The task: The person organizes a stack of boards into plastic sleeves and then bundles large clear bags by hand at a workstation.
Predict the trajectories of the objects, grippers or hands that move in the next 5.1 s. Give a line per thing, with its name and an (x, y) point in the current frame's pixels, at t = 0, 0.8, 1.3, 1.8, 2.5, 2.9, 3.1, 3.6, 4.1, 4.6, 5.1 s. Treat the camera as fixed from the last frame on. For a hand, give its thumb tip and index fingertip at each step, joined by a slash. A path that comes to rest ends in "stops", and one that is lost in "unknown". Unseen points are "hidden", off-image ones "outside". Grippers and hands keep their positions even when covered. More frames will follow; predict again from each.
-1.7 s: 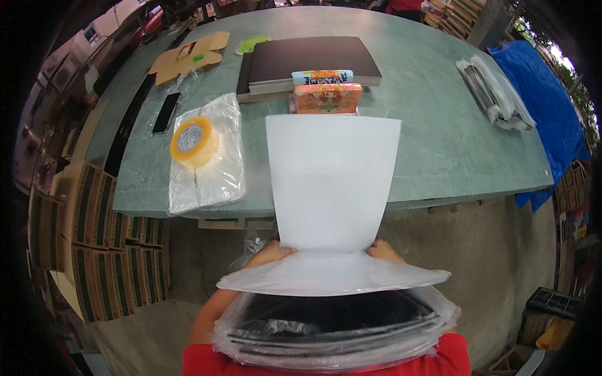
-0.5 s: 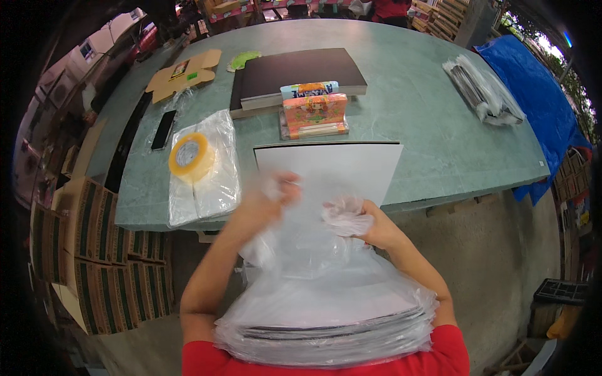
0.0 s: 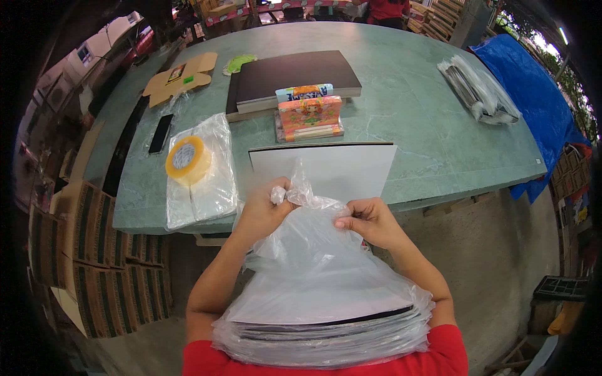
black-and-white board: (323, 186) (323, 186) (323, 186) (323, 186) (316, 197) (327, 236) (333, 253) (323, 292) stops
clear plastic sleeve: (306, 218) (302, 212) (332, 267) (330, 217) (313, 177) (322, 238) (333, 254) (322, 290) stops
clear plastic sleeve: hidden hidden hidden hidden hidden hidden hidden (236, 246) (306, 208) (307, 221) (335, 221)
left hand: (295, 197)/(288, 192) (335, 246)/(324, 234) (307, 244)/(319, 242) (293, 275)/(289, 267) (231, 189)/(249, 154) (252, 239)/(265, 230) (282, 249)/(278, 249) (309, 278)/(307, 273) (301, 184)/(293, 149) (283, 192)/(283, 179) (338, 227)/(336, 230)
right hand: (336, 230)/(339, 221) (358, 205)/(356, 181) (369, 277)/(366, 280) (386, 227)/(389, 221) (407, 179)/(395, 151) (384, 232)/(379, 224) (365, 244)/(365, 241) (339, 275)/(331, 268) (329, 225)/(323, 204) (371, 214)/(367, 205) (356, 185)/(352, 179)

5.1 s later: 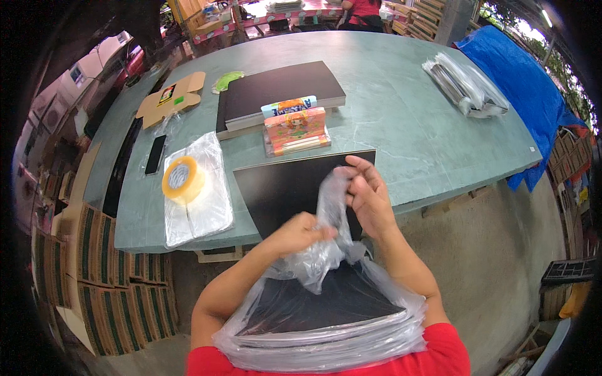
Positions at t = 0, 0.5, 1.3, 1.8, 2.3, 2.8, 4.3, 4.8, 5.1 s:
black-and-white board: (301, 199) (301, 199) (301, 199) (301, 199) (301, 199) (301, 199) (301, 199) (301, 199) (290, 212)
clear plastic sleeve: (325, 230) (317, 221) (292, 218) (324, 220) (332, 229) (318, 237) (298, 225) (297, 228) (273, 195)
left hand: (328, 236)/(327, 239) (307, 203)/(304, 213) (252, 212)/(256, 213) (276, 224)/(273, 226) (311, 232)/(309, 230) (303, 200)/(305, 215) (272, 251)/(270, 242) (264, 282)/(259, 274) (211, 193)/(207, 168)
right hand: (341, 194)/(337, 188) (337, 209)/(336, 200) (345, 211)/(343, 213) (347, 207)/(342, 220) (333, 227)/(327, 205) (380, 212)/(345, 206) (371, 244)/(368, 231) (374, 194)/(371, 181) (377, 184)/(362, 158)

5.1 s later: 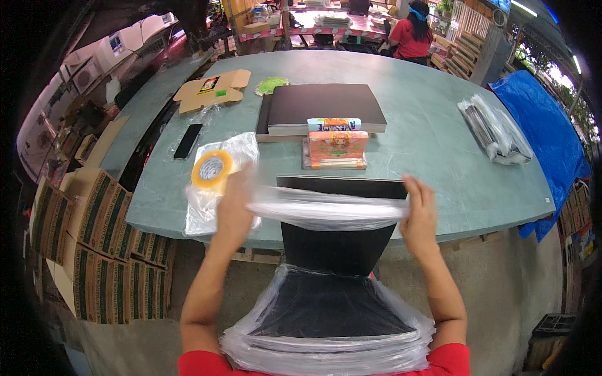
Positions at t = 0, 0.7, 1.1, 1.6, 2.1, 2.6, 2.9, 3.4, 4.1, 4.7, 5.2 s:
black-and-white board: (337, 226) (339, 257) (324, 289) (334, 319) (333, 309) stops
clear plastic sleeve: (327, 208) (338, 258) (325, 290) (335, 317) (333, 311) stops
clear plastic sleeve: hidden hidden hidden (246, 276) (334, 238) (337, 257) (347, 247) (340, 250) (338, 239) (353, 228) (358, 234)
left hand: (250, 193)/(252, 167) (253, 259)/(261, 240) (279, 274)/(279, 272) (308, 298)/(309, 297) (322, 224)/(315, 185) (328, 265)/(335, 247) (321, 254)/(319, 234) (332, 220)/(329, 223) (327, 206)/(321, 212) (347, 248)/(341, 252) (352, 246)/(348, 250)
right hand: (408, 214)/(399, 188) (422, 263)/(415, 250) (365, 271)/(367, 272) (349, 304)/(339, 299) (354, 252)/(350, 236) (359, 254)/(356, 225) (372, 235)/(373, 223) (364, 257)/(363, 238) (356, 276)/(352, 259) (364, 234)/(366, 242) (366, 216)/(353, 236)

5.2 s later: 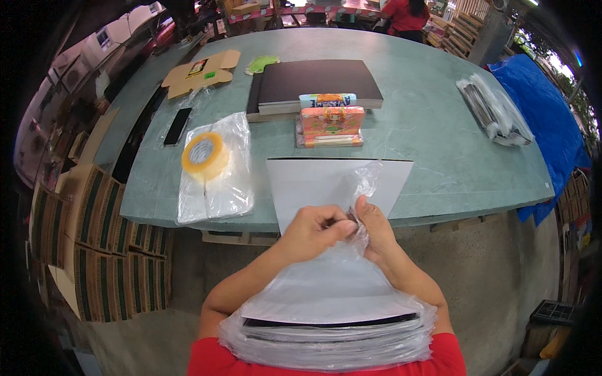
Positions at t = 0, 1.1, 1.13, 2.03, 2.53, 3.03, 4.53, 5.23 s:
black-and-white board: (337, 199) (337, 199) (337, 199) (337, 199) (337, 199) (336, 203) (339, 278) (312, 269)
clear plastic sleeve: (356, 216) (361, 228) (361, 228) (358, 237) (377, 238) (349, 222) (336, 279) (307, 270)
left hand: (350, 229)/(344, 233) (344, 224)/(340, 225) (343, 223)/(339, 224) (349, 261)/(345, 246) (321, 232)/(318, 246) (281, 257)/(283, 248) (278, 250)/(274, 248) (219, 170)/(206, 160)
right hand: (364, 196)/(350, 218) (359, 217)/(359, 223) (360, 217)/(360, 223) (387, 233)/(388, 212) (383, 263)/(362, 259) (404, 237)/(401, 221) (379, 246)/(377, 247) (343, 294)/(316, 292)

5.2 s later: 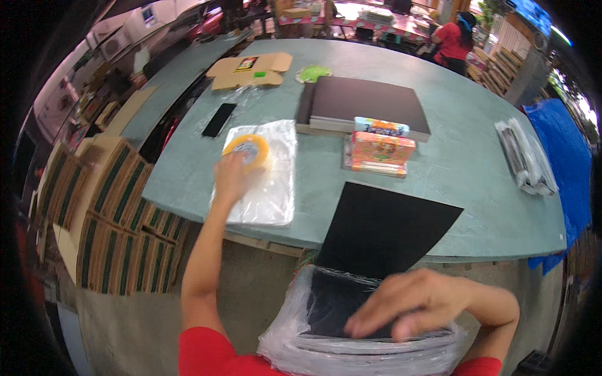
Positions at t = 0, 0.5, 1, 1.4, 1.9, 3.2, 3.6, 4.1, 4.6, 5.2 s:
roll of yellowish clear tape: (246, 155) (183, 158) (179, 168) stops
pack of clear plastic bags: (259, 174) (259, 174) (257, 173) (263, 173) (263, 172) (259, 173) (258, 177) (267, 172) (255, 185) (268, 184)
left hand: (262, 175)/(250, 161) (197, 171)/(181, 164) (280, 140)/(281, 135) (286, 141)/(281, 132) (282, 142)/(276, 136) (297, 147)/(288, 134) (263, 127)/(256, 131) (263, 92)/(256, 110) (193, 103)/(195, 110) (360, 198)/(353, 194)
right hand: (392, 329)/(366, 324) (332, 327)/(304, 317) (281, 237)/(274, 225) (283, 223)/(275, 206) (278, 223)/(274, 213) (282, 226)/(269, 181) (270, 214)/(282, 180) (276, 192)/(288, 164) (275, 225)/(275, 194) (273, 239)/(262, 212)

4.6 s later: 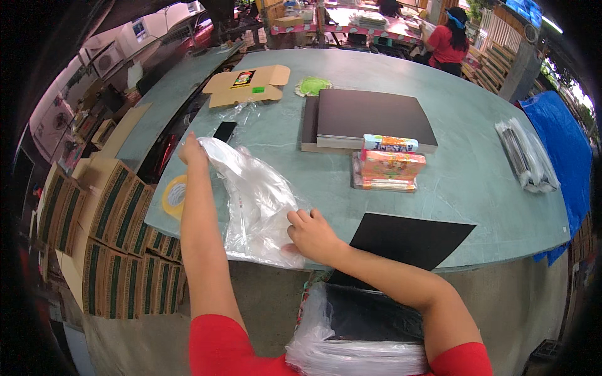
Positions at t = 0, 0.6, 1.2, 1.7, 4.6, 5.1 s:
pack of clear plastic bags: (260, 211) (273, 209) (276, 228) (269, 218) (249, 208) (249, 208)
bunch of large clear bags: hidden hidden (280, 164) (327, 101) (404, 101) (352, 100)
left hand: (187, 127)/(190, 135) (373, 224)/(365, 220) (267, 161)/(263, 151) (235, 173)/(231, 169) (328, 161)/(312, 134) (329, 90)/(312, 83)
right hand: (285, 252)/(282, 220) (282, 264)/(269, 238) (285, 170)/(288, 159) (372, 89)/(375, 73) outside unknown

